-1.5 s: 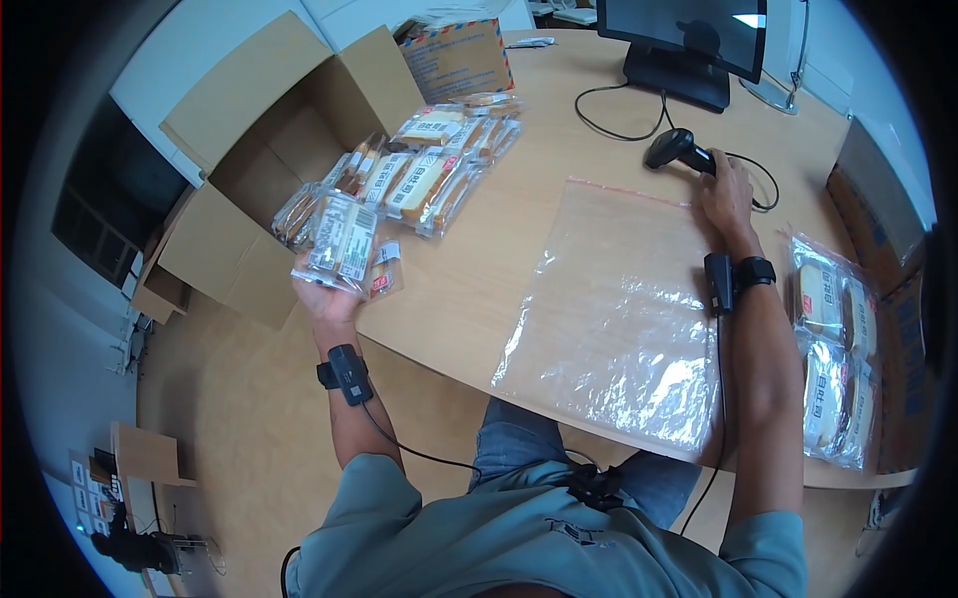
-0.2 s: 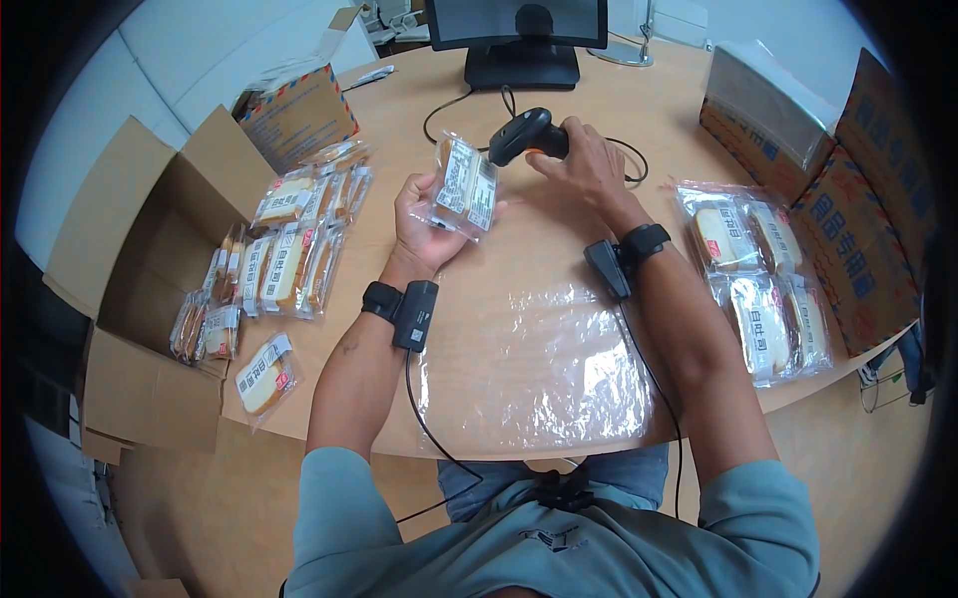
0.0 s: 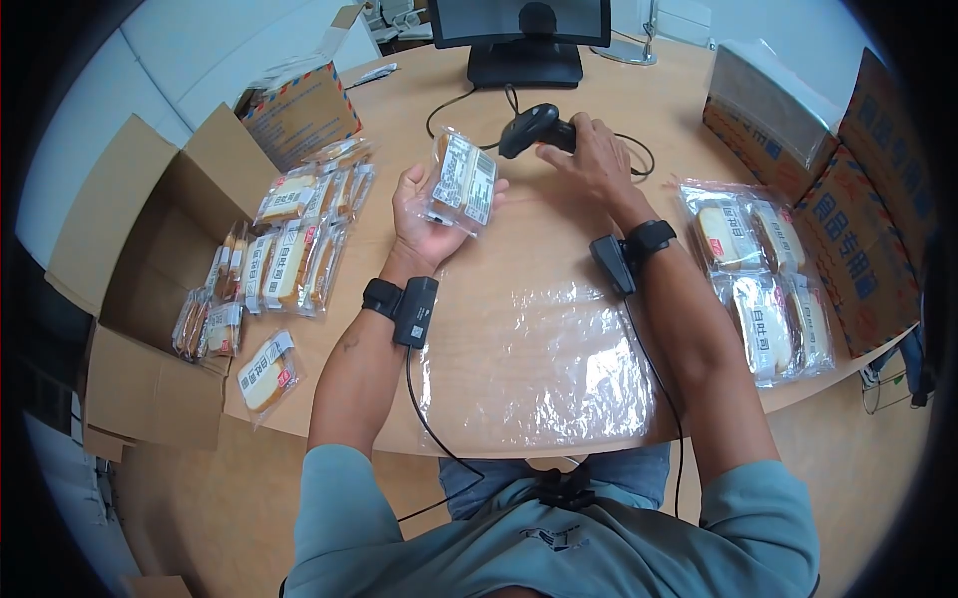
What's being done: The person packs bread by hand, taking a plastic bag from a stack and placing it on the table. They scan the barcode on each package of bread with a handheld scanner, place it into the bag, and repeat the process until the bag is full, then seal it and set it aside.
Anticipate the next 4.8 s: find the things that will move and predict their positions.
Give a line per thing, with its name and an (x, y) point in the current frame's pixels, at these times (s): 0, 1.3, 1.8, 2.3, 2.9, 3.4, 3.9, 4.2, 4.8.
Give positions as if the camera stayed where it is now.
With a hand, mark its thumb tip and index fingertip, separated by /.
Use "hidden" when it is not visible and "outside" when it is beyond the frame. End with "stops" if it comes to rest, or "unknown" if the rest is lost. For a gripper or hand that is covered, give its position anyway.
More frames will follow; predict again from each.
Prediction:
black handheld barcode scanner: (548, 132) (574, 163) stops
wrapped bread slice: (461, 181) (470, 160) (507, 140) (481, 171) (480, 163) (498, 143) (498, 172) (492, 206) (468, 270)
left hand: (425, 165)/(474, 154) (453, 141)/(453, 148) (455, 211)/(454, 205) (478, 169)/(481, 170) (445, 153)/(464, 160) (447, 226)/(446, 221) (447, 215)/(447, 212) stops
right hand: (544, 150)/(575, 131) (500, 131)/(499, 139) (535, 121)/(531, 124) (497, 131)/(498, 131) (499, 98)/(503, 94) (530, 106)/(526, 107) (518, 127)/(520, 130) (502, 160)/(509, 157) (476, 198)/(481, 208)

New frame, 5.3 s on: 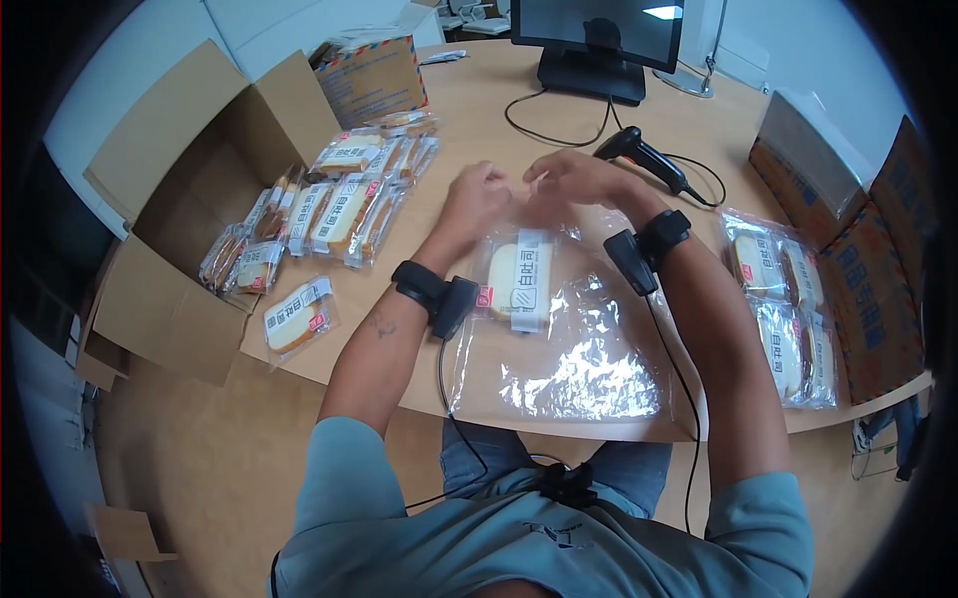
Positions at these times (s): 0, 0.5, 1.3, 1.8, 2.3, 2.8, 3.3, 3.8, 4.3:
black handheld barcode scanner: (644, 155) (639, 147) (629, 101) (571, 122) (593, 124) (627, 148) (614, 157) stops
wrapped bread slice: (340, 214) (361, 201) (510, 156) (524, 159) (512, 147) (550, 140) (565, 122) (551, 139) (603, 193)
left hand: (505, 191)/(498, 181) (381, 205)/(363, 176) (469, 125)/(519, 121) (487, 125)/(506, 124) (478, 119)/(515, 116) (558, 131)/(519, 89) (574, 161)/(541, 91) (526, 199)/(528, 194) (524, 188)/(522, 187)
right hand: (537, 187)/(528, 188) (655, 152)/(661, 134) (622, 127)/(651, 115) (577, 148)/(597, 118) (608, 144)/(617, 128) (642, 157)/(653, 148) (583, 121)/(574, 114) (582, 124)/(572, 123) (622, 162)/(601, 156)

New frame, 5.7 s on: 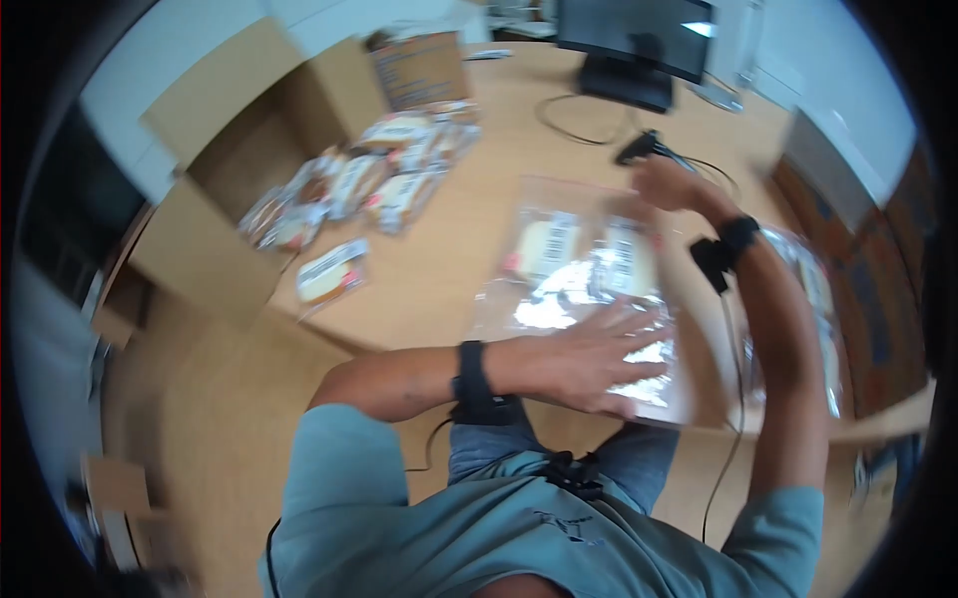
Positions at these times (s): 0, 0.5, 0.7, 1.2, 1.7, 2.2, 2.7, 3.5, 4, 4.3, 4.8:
black handheld barcode scanner: (653, 148) (653, 148) (655, 139) (666, 120) (639, 75) (627, 90) (656, 138) (642, 134) stops
wrapped bread slice: (331, 274) (331, 274) (339, 271) (411, 174) (548, 137) (548, 140) (542, 133) (575, 121) (603, 119) (599, 131) (575, 169)
left hand: (630, 417)/(666, 365) (354, 287)/(357, 240) (345, 316)/(356, 259) (380, 174)/(419, 157) (508, 109)/(554, 116) (511, 112)/(553, 115) (505, 100)/(556, 113) (552, 119)/(548, 102) (550, 164)/(550, 160) (546, 189)/(551, 179) (547, 176)/(552, 170)
right hand: (642, 192)/(651, 197) (670, 125)/(672, 111) (656, 154)/(664, 143) (653, 146)/(665, 136) (606, 127)/(629, 107) (607, 136)/(623, 116) (653, 164)/(664, 157) (595, 137)/(587, 142) (626, 101)/(624, 99) (630, 120)/(629, 118) (605, 152)/(601, 148)

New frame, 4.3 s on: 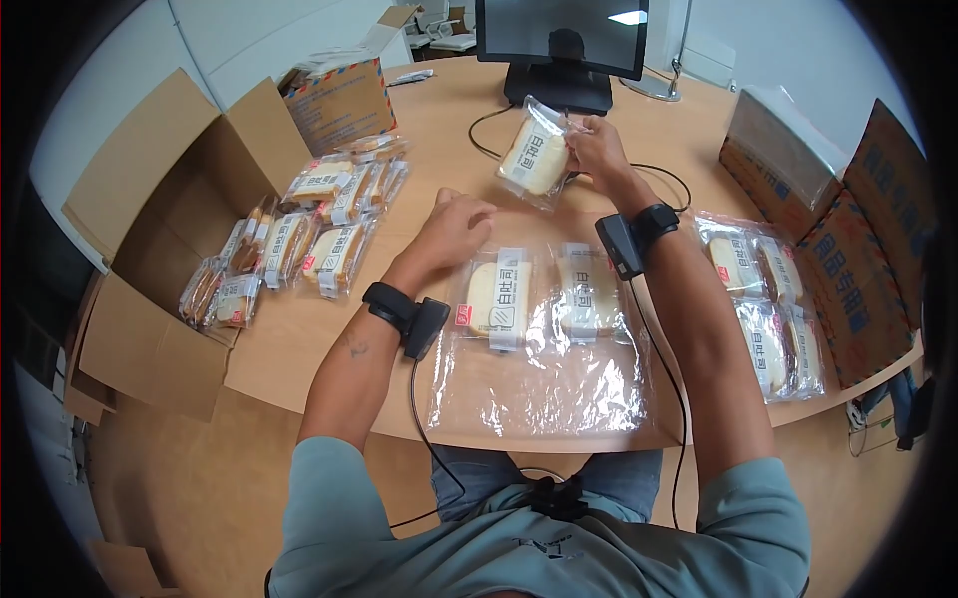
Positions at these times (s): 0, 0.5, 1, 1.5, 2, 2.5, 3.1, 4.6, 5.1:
black handheld barcode scanner: (598, 172) (598, 172) (598, 172) (598, 172) (598, 172) (598, 172) (598, 172) (617, 107) (616, 111)
wrapped bread slice: (537, 152) (516, 200) (504, 216) (490, 225) (488, 247) (489, 261) stops
wrapped bread slice: (320, 179) (320, 179) (320, 179) (320, 179) (320, 179) (320, 179) (320, 179) (500, 142) (521, 146)
left hand: (487, 225)/(491, 212) (486, 211)/(491, 202) (484, 210)/(487, 194) (479, 203)/(481, 191) (475, 200)/(480, 193) (472, 200)/(476, 193) (386, 172)/(375, 163) (457, 126)/(486, 125) (490, 132)/(512, 132)
right hand: (568, 132)/(567, 130) (545, 172)/(541, 168) (531, 182)/(530, 188) (525, 187)/(518, 188) (522, 206)/(514, 209) (524, 207)/(519, 208) (569, 140)/(567, 139) (564, 134)/(605, 119) (569, 137)/(603, 124)

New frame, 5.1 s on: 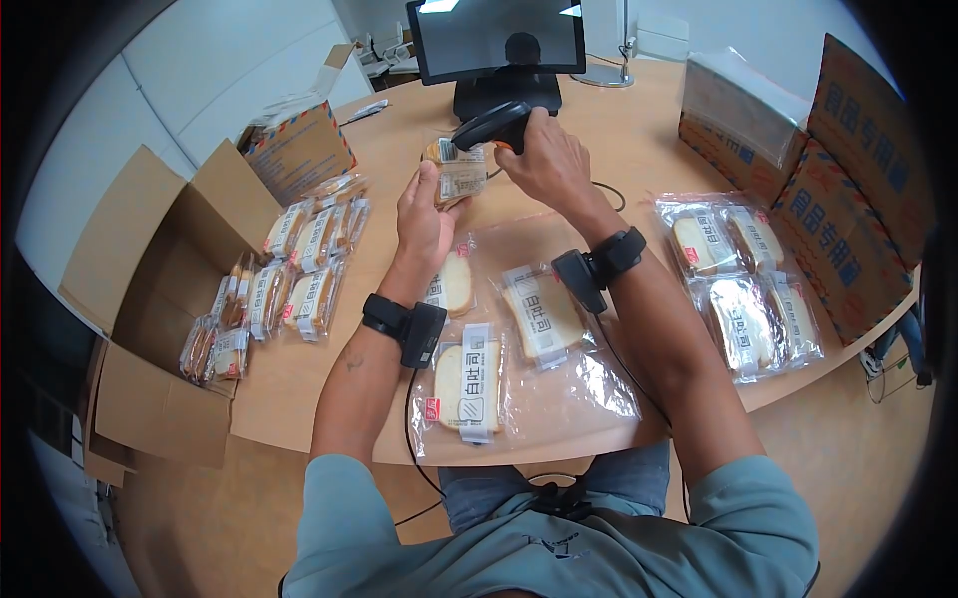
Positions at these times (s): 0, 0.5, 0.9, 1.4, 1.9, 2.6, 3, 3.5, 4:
black handheld barcode scanner: (503, 126) (550, 170) stops
wrapped bread slice: (458, 169) (447, 159) (480, 167) (508, 140) (488, 184) (516, 235) (532, 265) (538, 271) (538, 271)
left hand: (424, 162)/(448, 156) (433, 164)/(444, 154) (490, 203)/(484, 165) (470, 233)/(473, 222) (468, 242)/(477, 238) (466, 231)/(472, 231) (464, 230)/(464, 231) (460, 240)/(460, 245) (416, 246)/(408, 257)
right hand: (503, 150)/(536, 129) (555, 185)/(567, 168) (522, 111)/(529, 124) (533, 105)/(525, 105) (509, 147)/(498, 150) (525, 188)/(506, 192) (542, 220)/(535, 227) (535, 233)/(534, 235) (557, 218)/(573, 222)

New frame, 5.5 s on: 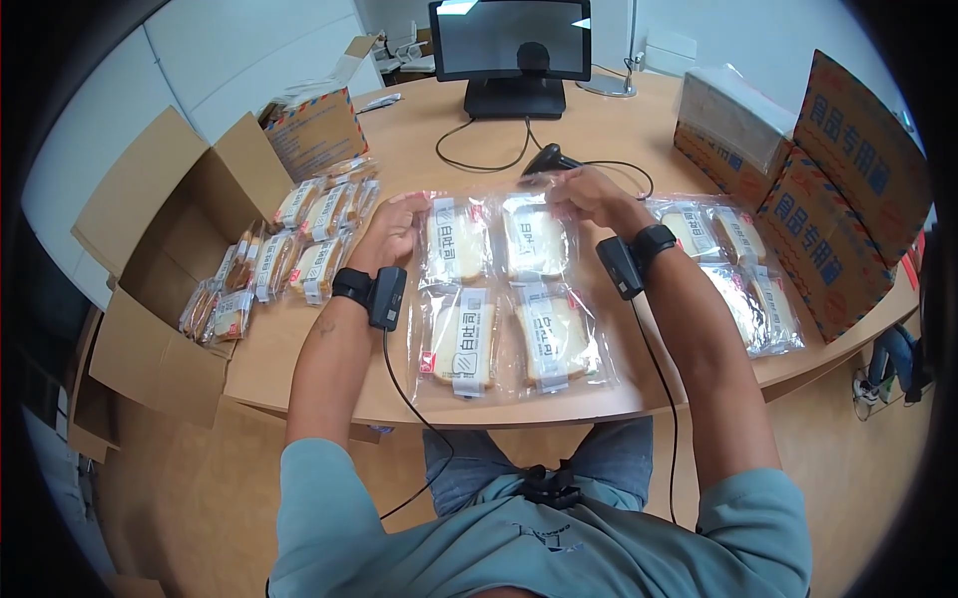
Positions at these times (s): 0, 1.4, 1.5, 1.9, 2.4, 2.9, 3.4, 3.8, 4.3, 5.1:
wrapped bread slice: (463, 341) (724, 286) (802, 333) (753, 330) (715, 301) (719, 285) stops
wrapped bread slice: (554, 338) (776, 257) (809, 287) (800, 321) (774, 297) (774, 282) stops
wrapped bread slice: (455, 242) (589, 97) (676, 132) (719, 215) (684, 218) stops
wrapped bread slice: (534, 236) (735, 109) (793, 140) (780, 217) (741, 221) stops
clear plastic zip bag: (503, 295) (703, 197) (766, 234) (760, 272) (728, 266) (732, 268) (727, 254) stops
clear plastic zip bag: hidden hidden hidden hidden hidden hidden hidden (725, 90) (676, 46) (492, 304)
left hand: (429, 209)/(426, 197) outside outside (699, 154)/(686, 145) (659, 171)/(648, 166) (711, 240)/(700, 216) (703, 220)/(692, 195) (489, 186)/(491, 188) (406, 135)/(418, 137) (487, 296)/(495, 256)
right hand: (550, 195)/(550, 197) (758, 1)/(752, 7) (810, 43)/(803, 44) (781, 169)/(780, 172) (741, 187)/(740, 189) (730, 216)/(729, 203) (736, 138)/(741, 135) (748, 107)/(753, 108) (706, 46)/(706, 44) (544, 329)/(542, 323)

